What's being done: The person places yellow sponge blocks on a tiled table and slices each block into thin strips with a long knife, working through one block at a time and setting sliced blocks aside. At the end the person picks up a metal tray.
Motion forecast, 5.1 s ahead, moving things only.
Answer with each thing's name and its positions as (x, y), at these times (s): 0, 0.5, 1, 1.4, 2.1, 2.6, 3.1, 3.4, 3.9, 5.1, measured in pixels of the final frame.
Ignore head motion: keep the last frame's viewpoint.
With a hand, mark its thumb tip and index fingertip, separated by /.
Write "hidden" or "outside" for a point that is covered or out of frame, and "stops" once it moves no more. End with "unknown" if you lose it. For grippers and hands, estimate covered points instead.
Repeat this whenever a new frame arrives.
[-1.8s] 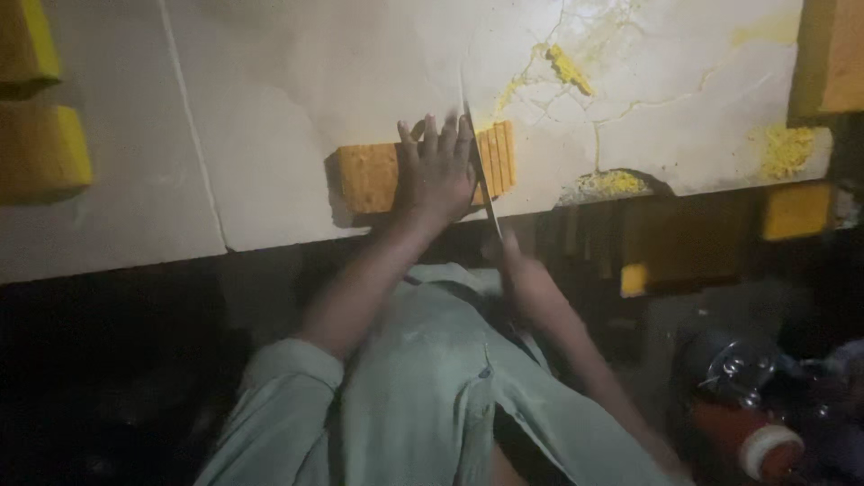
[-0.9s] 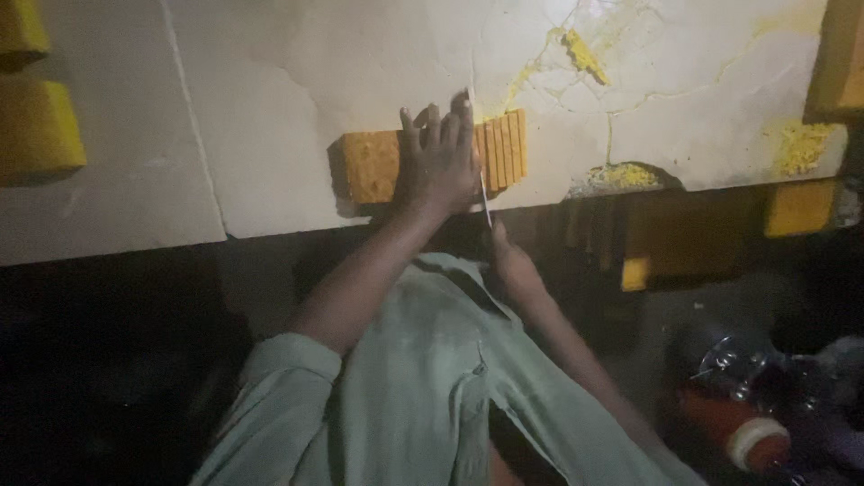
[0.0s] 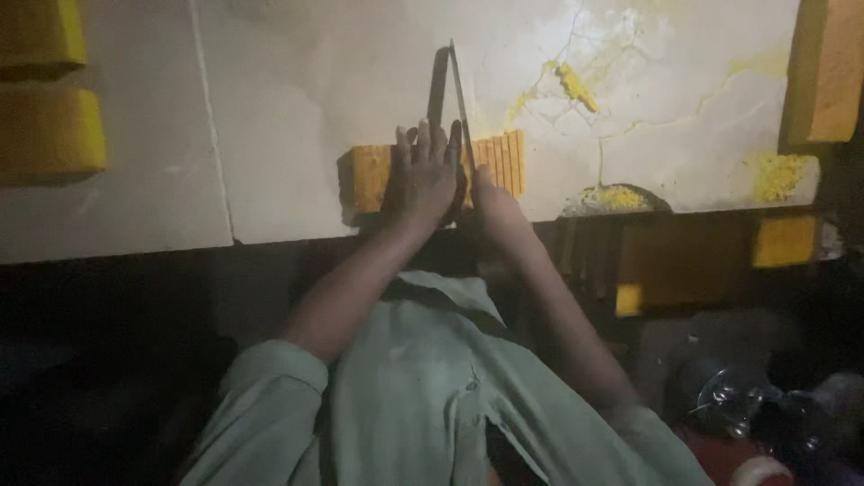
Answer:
long knife: (464, 124) (467, 159) (471, 216) (453, 152) (455, 195) (436, 120) (442, 143) (447, 211) (423, 123) (416, 129)
left hand: (458, 163)/(453, 117) (458, 167)/(447, 121) (452, 173)/(442, 133) (453, 167)/(438, 124) (441, 170)/(429, 127) (435, 166)/(427, 116) (438, 165)/(424, 116) (433, 169)/(419, 122) (422, 155)/(413, 106) (416, 142)/(400, 92)
right hand: (473, 193)/(476, 191) (490, 222)/(482, 246) (483, 290)/(498, 257) (475, 205)/(457, 230) (467, 233)/(456, 251) (435, 206)/(451, 187) (445, 219)/(454, 206) (455, 242)/(447, 254) (447, 179)/(427, 185) (403, 199)/(419, 177)

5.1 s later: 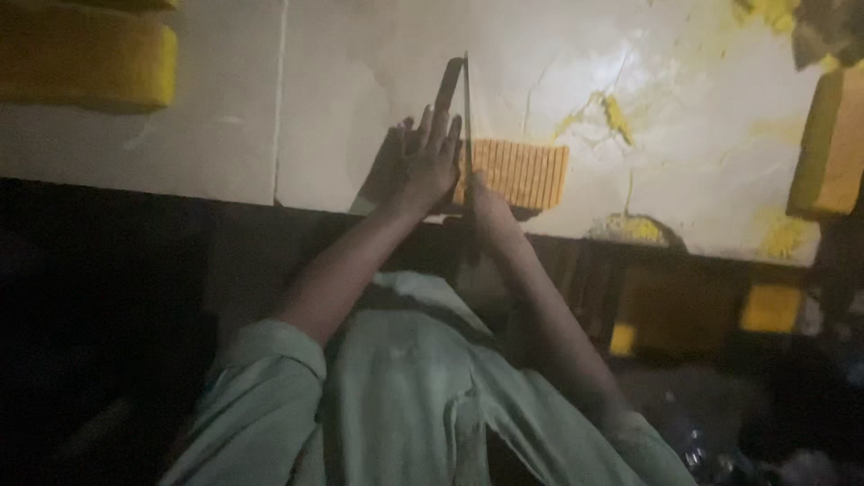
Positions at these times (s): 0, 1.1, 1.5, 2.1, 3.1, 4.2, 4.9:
long knife: (468, 132) (460, 208) (454, 147) (449, 137) (443, 165) (442, 227) (426, 130)
left hand: (469, 143)/(466, 93) (451, 169)/(450, 125) (446, 175)/(438, 127) (435, 158)/(441, 115) (435, 161)/(431, 112) (422, 163)/(419, 114) (409, 164)/(408, 117)
right hand: (444, 195)/(460, 178) (468, 251)/(448, 275) (428, 217)/(457, 206) (462, 182)/(442, 202) (437, 218)/(444, 233) (427, 295)/(439, 286) (399, 218)/(421, 192)

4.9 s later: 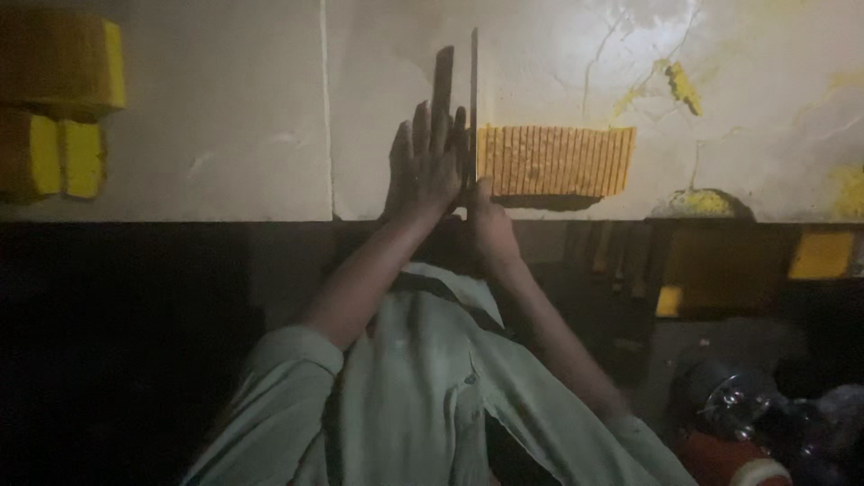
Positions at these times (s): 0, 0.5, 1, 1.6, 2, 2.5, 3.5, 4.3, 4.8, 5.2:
long knife: (474, 119) (470, 195) (611, 151) (650, 80) (533, 21) outside (700, 264) (775, 284) (786, 205) (709, 221)
yellow sponge block: (545, 162) (549, 165) (536, 162) (551, 162) (443, 113) outside hidden hidden hidden hidden
yellow sponge block: outside outside outside outside outside outside outside outside (688, 99) (598, 116)
left hand: (459, 157)/(456, 108) (463, 161)/(457, 113) (450, 149)/(430, 127) (518, 182)/(502, 111) (391, 151)/(358, 95) (172, 22)/outside (685, 172)/(710, 146) outside (704, 143)/(752, 60) (665, 234)/(701, 191)
right hand: (451, 214)/(472, 186) (463, 265)/(473, 277) (553, 248)/(580, 223) (647, 156)/(641, 156) (527, 127)/(540, 113) (356, 21)/outside (700, 311)/(702, 296) (766, 318)/(758, 317) (761, 268)/(765, 254) (686, 281)/(692, 268)

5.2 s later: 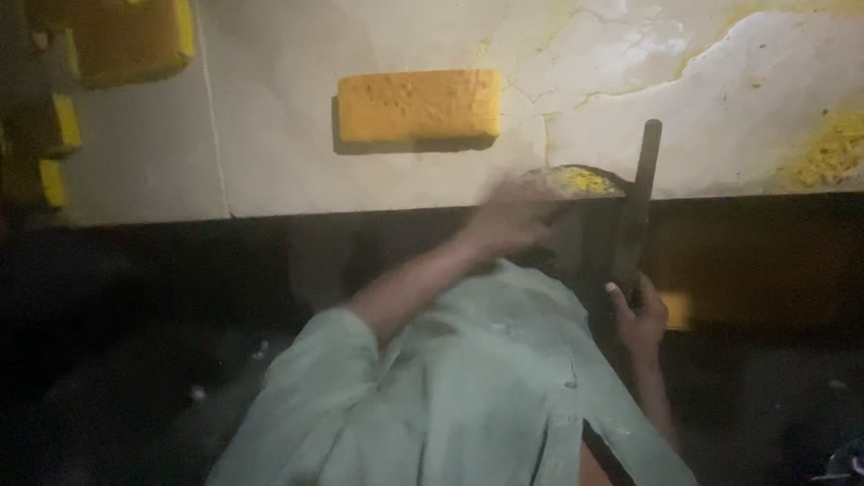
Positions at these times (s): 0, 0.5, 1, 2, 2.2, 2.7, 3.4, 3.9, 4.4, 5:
long knife: (639, 209) (510, 195) (461, 105) (474, 183) (454, 105) (472, 143) (462, 129) (467, 196) (444, 191) (433, 160)
yellow sponge block: (419, 107) (396, 140) (382, 157) (381, 158) (379, 157) (390, 159) stops
left hand: (546, 226)/(565, 172) (459, 176)/(449, 94) (458, 151)/(453, 105) (442, 149)/(438, 107) (448, 146)/(438, 99) (452, 153)/(445, 112) (448, 157)/(439, 107) (444, 157)/(437, 121) (435, 158)/(428, 114) (432, 157)/(420, 112)
right hand: (608, 283)/(627, 269) (485, 257)/(514, 232) (452, 195)/(477, 167) (467, 265)/(490, 236) (437, 186)/(467, 169) (472, 236)/(489, 198) (465, 224)/(477, 184) (467, 285)/(476, 243) (443, 269)/(453, 232) (431, 237)/(443, 208)

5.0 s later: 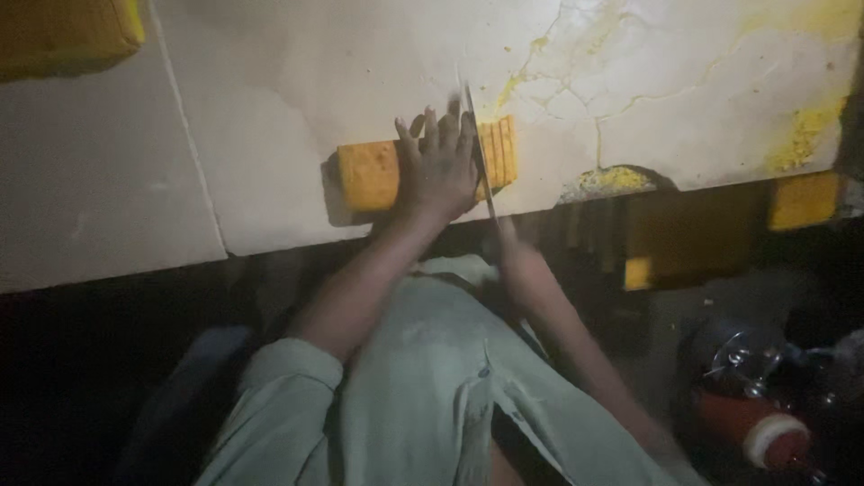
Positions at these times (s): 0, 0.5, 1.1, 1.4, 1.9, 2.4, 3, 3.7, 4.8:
long knife: (483, 169) (467, 108) (463, 105) (485, 211) (469, 184) (445, 110) (439, 105) (443, 157) (419, 102)
left hand: (476, 165)/(459, 116) (469, 157)/(455, 105) (463, 159)/(449, 106) (461, 164)/(448, 119) (458, 163)/(441, 114) (444, 161)/(435, 107) (447, 170)/(427, 109) (440, 163)/(421, 113) (433, 171)/(406, 110)
right hand: (493, 251)/(495, 218) (497, 169)/(472, 195) (485, 176)/(473, 189) (490, 292)/(494, 256) (473, 287)/(480, 218) (474, 174)/(453, 184) (466, 170)/(458, 198) (472, 206)/(467, 257) (442, 158)/(432, 189)

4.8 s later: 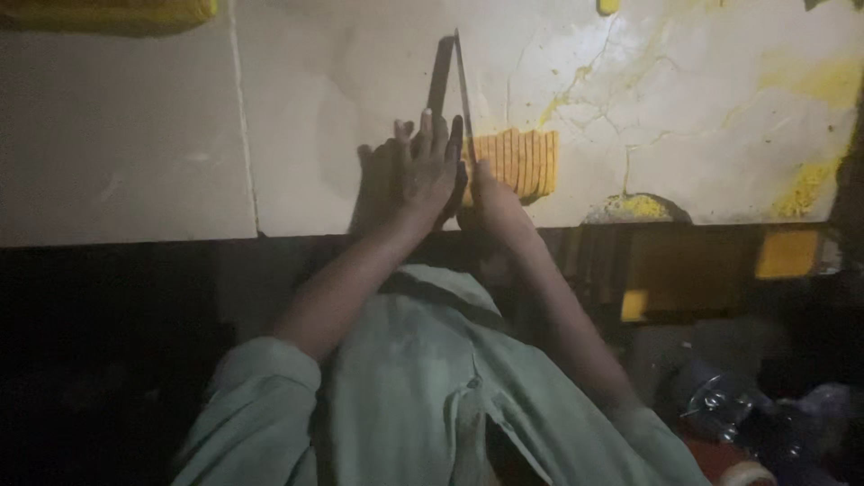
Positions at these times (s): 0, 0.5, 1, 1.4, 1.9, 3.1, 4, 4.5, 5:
long knife: (467, 111) (465, 148) (461, 188) (459, 184) (442, 114) (442, 145) (429, 181) (419, 108) (423, 156)
left hand: (468, 178)/(452, 117) (466, 166)/(453, 116) (462, 176)/(445, 122) (454, 170)/(441, 119) (446, 146)/(438, 95) (440, 159)/(428, 109) (428, 171)/(410, 121) (420, 159)/(406, 108) (416, 167)/(406, 118)
right hand: (484, 165)/(464, 196) (455, 226)/(473, 216) (472, 243)/(480, 265) (473, 227)/(474, 241) (428, 182)/(451, 171) (437, 226)/(449, 193) (423, 247)/(436, 238) (421, 189)/(431, 181) (414, 224)/(436, 204)

